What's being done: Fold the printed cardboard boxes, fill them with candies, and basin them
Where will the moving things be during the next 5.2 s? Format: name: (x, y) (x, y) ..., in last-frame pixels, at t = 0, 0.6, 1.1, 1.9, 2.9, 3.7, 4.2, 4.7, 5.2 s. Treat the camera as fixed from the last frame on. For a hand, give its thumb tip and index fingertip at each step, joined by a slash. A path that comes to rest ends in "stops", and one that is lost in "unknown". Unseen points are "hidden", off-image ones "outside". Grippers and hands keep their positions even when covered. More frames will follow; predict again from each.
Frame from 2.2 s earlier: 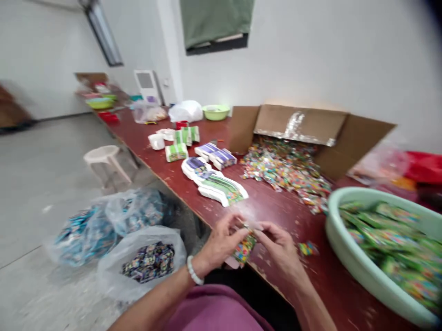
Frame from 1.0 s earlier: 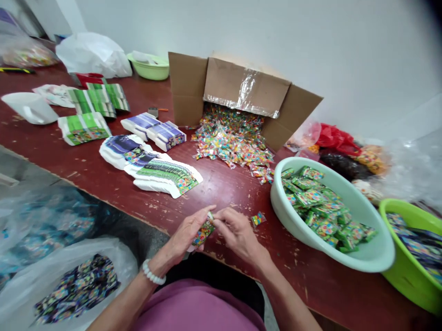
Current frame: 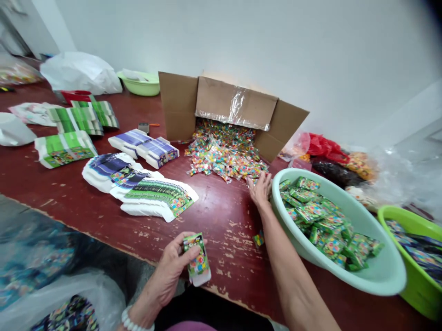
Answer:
green printed candy carton: (197, 257) (184, 259) (191, 258) (205, 265) (207, 282) (204, 280) (258, 245) hidden hidden
green printed candy carton: (180, 203) (180, 203) (180, 203) (180, 203) (180, 203) (180, 203) (180, 203) (184, 204) (211, 286)
clear packet of colorful candy: hidden hidden (224, 207) (210, 248) hidden hidden hidden hidden hidden
left hand: (203, 244)/(198, 238) (185, 258)/(179, 248) (200, 260)/(199, 248) (213, 269)/(215, 249) (215, 257)/(216, 253) (209, 247)/(216, 239) (198, 221)/(190, 207) (183, 210)/(178, 207) (232, 313)/(238, 306)
right hand: (252, 178)/(265, 172) (222, 197)/(225, 192) (223, 210)/(220, 210) (213, 253)/(217, 228) (214, 259)/(212, 253) (213, 269)/(209, 266) (249, 248)/(265, 220) (332, 257)/(372, 239) (221, 265)/(214, 243)

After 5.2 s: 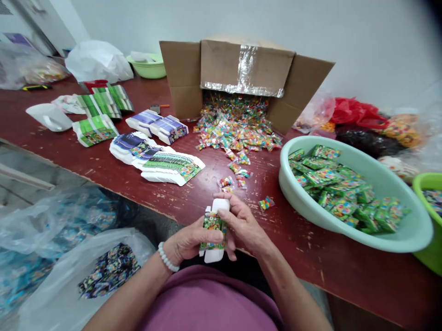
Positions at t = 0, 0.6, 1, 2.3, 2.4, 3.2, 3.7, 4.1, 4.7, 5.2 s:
green printed candy carton: (213, 231) (221, 224) (224, 220) (222, 237) (224, 234) (202, 213) (201, 206) (218, 225) (220, 233) (223, 232)
clear packet of colorful candy: (227, 189) (227, 189) (227, 189) (227, 189) (227, 189) (228, 189) (229, 205) (227, 217) (227, 216) (228, 219)
left hand: (224, 240)/(233, 241) (236, 227)/(232, 231) (226, 223)/(216, 199) (217, 209)/(231, 215) (218, 210)/(234, 216) (208, 210)/(199, 199) (198, 202)/(191, 194) (219, 231)/(213, 217) (227, 224)/(232, 217) (228, 228)/(232, 216)
right hand: (218, 210)/(215, 197) (225, 216)/(221, 215) (229, 208)/(234, 199) (224, 220)/(226, 224) (224, 216)/(226, 222) (228, 191)/(232, 188) (233, 205)/(234, 206) (230, 215)/(225, 214) (231, 211)/(232, 215) (231, 213)/(228, 213)

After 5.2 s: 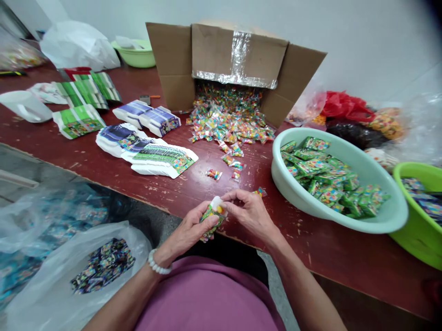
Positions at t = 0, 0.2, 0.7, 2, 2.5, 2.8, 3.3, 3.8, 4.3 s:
green printed candy carton: (213, 219) (212, 219) (209, 219) (207, 224) (207, 224) (205, 227) (208, 226) (201, 222) (211, 219)
left hand: (220, 217)/(224, 206) (222, 217)/(228, 205) (216, 208)/(216, 204) (210, 204)/(216, 207) (205, 198)/(216, 204) (203, 196)/(218, 198) (208, 199)/(221, 201) (205, 198)/(211, 196) (214, 207)/(218, 207)
right hand: (223, 203)/(220, 203) (223, 207)/(221, 213) (215, 205)/(219, 196) (213, 214)/(226, 193) (216, 207)/(216, 200) (212, 212)/(212, 214) (213, 210)/(214, 213) (198, 240)/(204, 203) (210, 226)/(209, 202)

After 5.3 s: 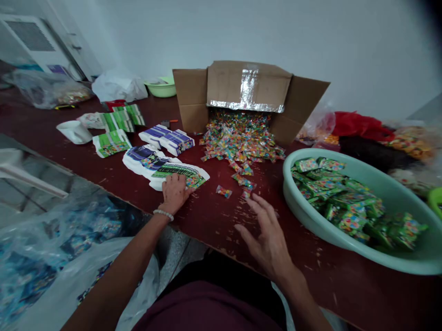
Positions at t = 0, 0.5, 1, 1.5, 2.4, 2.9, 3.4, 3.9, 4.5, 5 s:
green printed candy carton: (194, 180) (198, 189) (210, 237) (215, 239) (222, 232) (218, 247) (217, 247) (215, 243) (213, 248) (217, 244)
left hand: (193, 186)/(187, 181) (197, 186)/(189, 186) (209, 231)/(226, 243) (225, 261)/(236, 244) (225, 233)/(218, 215) (220, 235)/(218, 226) (220, 233)/(219, 223) (215, 220)/(228, 230) (216, 220)/(229, 229) (213, 217)/(232, 238)
right hand: (242, 224)/(245, 200) (225, 231)/(227, 211) (219, 218)/(218, 211) (217, 231)/(221, 204) (229, 221)/(233, 210) (226, 225)/(226, 226) (225, 227)/(226, 227) (224, 227)/(223, 229) (222, 231)/(220, 233) (220, 223)/(224, 229)

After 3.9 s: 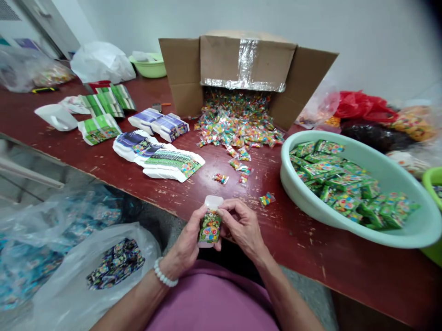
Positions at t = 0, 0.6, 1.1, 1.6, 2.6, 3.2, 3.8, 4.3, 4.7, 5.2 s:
green printed candy carton: (210, 226) (209, 231) (212, 228) (207, 215) (200, 210) (213, 223) (211, 226) (210, 227) (212, 224) (210, 217)
clear packet of colorful candy: (221, 178) (221, 178) (221, 178) (221, 178) (217, 209) (219, 210) hidden hidden hidden hidden
left hand: (210, 204)/(224, 214) (211, 204)/(224, 213) (208, 202)/(228, 222) (216, 204)/(214, 198) (200, 206)/(188, 200) (220, 224)/(223, 216) (214, 207)/(221, 213) (209, 197)/(224, 205) (210, 198)/(224, 210) (208, 193)/(218, 196)
right hand: (219, 212)/(218, 213) (217, 215)/(216, 217) (215, 208)/(219, 213) (224, 189)/(218, 190) (223, 204)/(223, 207) (224, 203)/(220, 206) (217, 213)/(217, 206) (218, 216)/(214, 217) (216, 210)/(216, 212) (211, 229)/(209, 199)

